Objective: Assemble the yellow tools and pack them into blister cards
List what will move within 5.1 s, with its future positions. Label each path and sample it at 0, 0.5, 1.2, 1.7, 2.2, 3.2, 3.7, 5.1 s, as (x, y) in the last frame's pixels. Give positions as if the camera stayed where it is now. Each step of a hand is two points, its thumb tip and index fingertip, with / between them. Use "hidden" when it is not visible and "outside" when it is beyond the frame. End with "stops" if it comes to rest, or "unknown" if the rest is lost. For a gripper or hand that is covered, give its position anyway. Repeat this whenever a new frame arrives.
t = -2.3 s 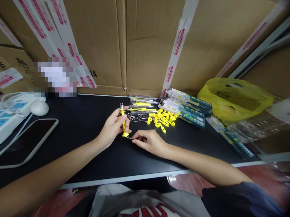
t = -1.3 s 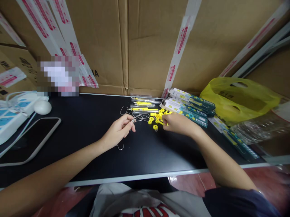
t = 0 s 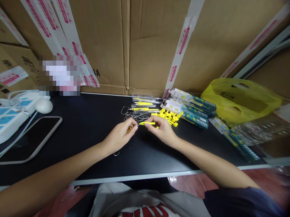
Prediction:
yellow spring rod with wire hook: (129, 129) (129, 130) (124, 147) (125, 146) (125, 146) (125, 141) (125, 145) (125, 133)
flat yellow slotted stem: (148, 123) (147, 124) (146, 127) (146, 129) (142, 129) (146, 130) (146, 129) (132, 110)
left hand: (137, 127)/(136, 129) (137, 128)/(138, 129) (140, 129)/(137, 133) (139, 128)/(136, 132) (140, 128)/(136, 132) (139, 129)/(138, 134) (140, 129)/(137, 138) (134, 117)/(134, 121)
right hand: (145, 124)/(146, 126) (144, 125)/(144, 126) (143, 129)/(143, 128) (143, 131)/(142, 131) (143, 132)/(142, 133) (143, 132)/(147, 132) (147, 129)/(148, 130) (154, 115)/(151, 113)

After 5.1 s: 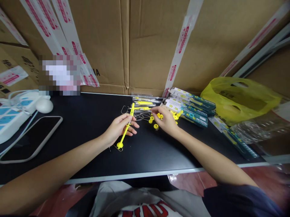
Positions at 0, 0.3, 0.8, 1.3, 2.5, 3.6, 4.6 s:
yellow spring rod with wire hook: (125, 132) (124, 131) (124, 130) (124, 129) (123, 133) (122, 134) (123, 139)
flat yellow slotted stem: (132, 110) (130, 107) (128, 106) (125, 104) (137, 118) (138, 116) (141, 120)
left hand: (134, 116)/(134, 121) (131, 113)/(132, 118) (130, 113)/(131, 116) (128, 111)/(130, 114) (132, 117)/(135, 123) (135, 119)/(134, 124) (137, 123)/(137, 126)
right hand: (154, 114)/(151, 112) (154, 114)/(150, 114) (153, 114)/(150, 114) (153, 115)/(150, 115) (154, 110)/(153, 109) (158, 108)/(156, 106) (151, 113)/(155, 111)

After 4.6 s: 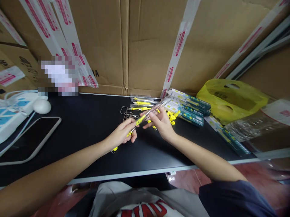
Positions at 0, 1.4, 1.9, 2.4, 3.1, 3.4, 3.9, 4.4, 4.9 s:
yellow spring rod with wire hook: (123, 139) (132, 132) (132, 131) (146, 115) (147, 116) (145, 115) (147, 114) (147, 118) (147, 118)
flat yellow slotted stem: (140, 120) (150, 115) (152, 114) (169, 102) (171, 103) (173, 101) (175, 98) (170, 100) (164, 96)
clear plastic scale tube: (153, 111) (156, 110) (157, 109) (173, 99) (177, 101) (177, 100) (178, 96) (172, 98) (156, 107)
left hand: (137, 122)/(136, 126) (140, 125)/(136, 112) (140, 123)/(138, 118) (140, 122)/(138, 130) (140, 124)/(134, 132) (143, 131)/(139, 138) (138, 125)/(133, 118) (141, 128)/(141, 133) (142, 132)/(142, 133)
right hand: (151, 113)/(154, 110) (144, 124)/(142, 118) (145, 121)/(144, 117) (156, 109)/(157, 105) (157, 112)/(157, 106) (158, 109)/(159, 105) (161, 105)/(162, 101) (157, 109)/(157, 105) (144, 123)/(144, 118)

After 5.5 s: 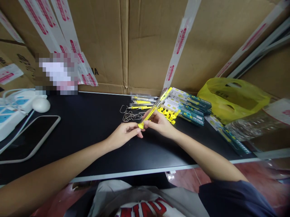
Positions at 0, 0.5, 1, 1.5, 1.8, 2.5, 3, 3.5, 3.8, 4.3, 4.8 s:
yellow spring rod with wire hook: (148, 116) (148, 118) (146, 120) (144, 119) (145, 119) (137, 114) (141, 117) stops
flat yellow slotted stem: (166, 94) (164, 94) (165, 99) (155, 97) (161, 96) (156, 95) (165, 106) (165, 110) stops
clear plastic scale tube: (157, 106) (156, 106) (156, 109) (150, 108) (152, 107) (146, 104) (152, 112) (153, 114) stops
small metal spring: hidden hidden hidden hidden hidden (155, 128) (175, 101) (174, 105) (173, 105) (170, 108) hidden
left hand: (141, 129)/(143, 135) (142, 129)/(143, 134) (143, 128)/(140, 134) (143, 126)/(142, 131) (142, 124)/(143, 127) (135, 116)/(136, 117) (136, 119)/(137, 121) stops
right hand: (144, 123)/(145, 119) (143, 124)/(146, 120) (141, 126)/(143, 122) (140, 126)/(142, 123) (139, 126)/(140, 123) (158, 129)/(156, 129) (176, 102)/(178, 100) (175, 106)/(176, 104) (174, 106)/(176, 104) (171, 110)/(172, 107) (172, 108)/(173, 106)

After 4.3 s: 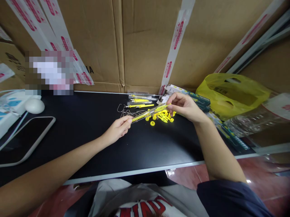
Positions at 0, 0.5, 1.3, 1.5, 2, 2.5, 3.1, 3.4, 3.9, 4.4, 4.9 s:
yellow tube end cap: hidden hidden hidden hidden hidden (178, 109) (173, 102) (174, 100) (168, 104) (167, 105) (168, 108)
right hand: (168, 108)/(169, 104) (169, 105)/(170, 103) (174, 98)/(176, 100) (175, 104)/(178, 105) (180, 104)/(182, 106) (177, 111)/(177, 109) (173, 106)/(174, 103) (175, 103)/(176, 100) (170, 107)/(170, 104) (169, 109)/(168, 104) (169, 105)/(170, 113)

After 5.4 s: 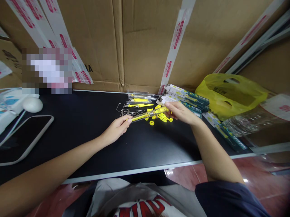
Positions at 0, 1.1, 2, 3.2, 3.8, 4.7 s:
yellow spring rod with wire hook: (139, 118) (131, 112) (133, 114) (134, 115) stops
flat yellow slotted stem: (159, 110) (152, 100) (154, 105) (156, 108) stops
clear plastic scale tube: (149, 115) (141, 106) (143, 109) (144, 111) stops
yellow tube end cap: (165, 108) (157, 97) (159, 102) (162, 105) (162, 107) (162, 108)
round yellow nut: hidden hidden (154, 115) (166, 105) (166, 106) (165, 107)
left hand: (133, 120)/(134, 121) (125, 113)/(128, 116) (127, 114)/(127, 116) (128, 116)/(129, 117) stops
right hand: (165, 103)/(169, 115) (157, 119)/(154, 118) (155, 116)/(156, 115) (166, 107)/(168, 104) (166, 105)/(169, 108) (166, 103)/(169, 112)

